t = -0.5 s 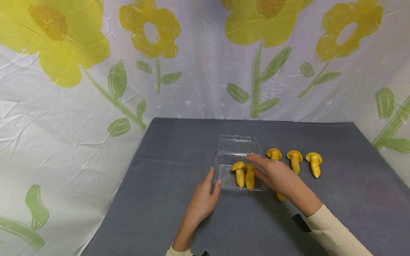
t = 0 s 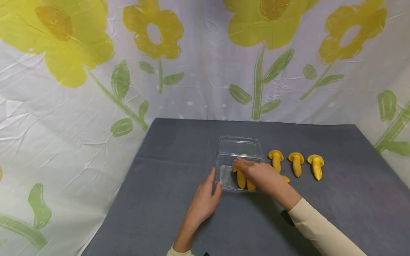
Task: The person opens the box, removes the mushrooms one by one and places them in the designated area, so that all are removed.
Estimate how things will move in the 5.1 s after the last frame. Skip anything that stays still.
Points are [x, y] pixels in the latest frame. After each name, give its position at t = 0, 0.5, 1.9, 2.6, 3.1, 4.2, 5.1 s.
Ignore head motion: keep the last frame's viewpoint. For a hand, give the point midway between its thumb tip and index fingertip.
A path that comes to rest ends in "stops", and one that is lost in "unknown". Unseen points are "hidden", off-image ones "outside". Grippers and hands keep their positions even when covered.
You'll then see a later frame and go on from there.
yellow mushroom: [241, 176] [241, 176] [260, 165] [286, 167] [297, 175] [302, 188] [307, 190]
right hand: [236, 169] [236, 170] [255, 160] [282, 161] [291, 170] [294, 180] [247, 167]

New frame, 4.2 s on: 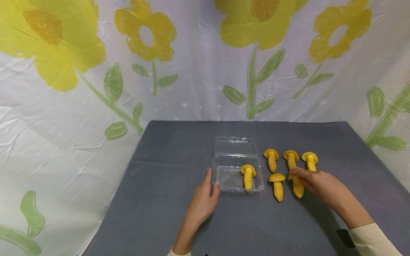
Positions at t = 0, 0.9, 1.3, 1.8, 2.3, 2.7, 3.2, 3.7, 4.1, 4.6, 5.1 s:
yellow mushroom: [248, 177] [248, 177] [248, 178] [247, 178] [246, 177] [246, 176] [262, 166] [284, 166] [307, 171] [320, 183] [321, 186]
right hand: [289, 177] [244, 166] [241, 169] [239, 169] [238, 168] [236, 165] [252, 156] [276, 155] [299, 159] [311, 168] [311, 172]

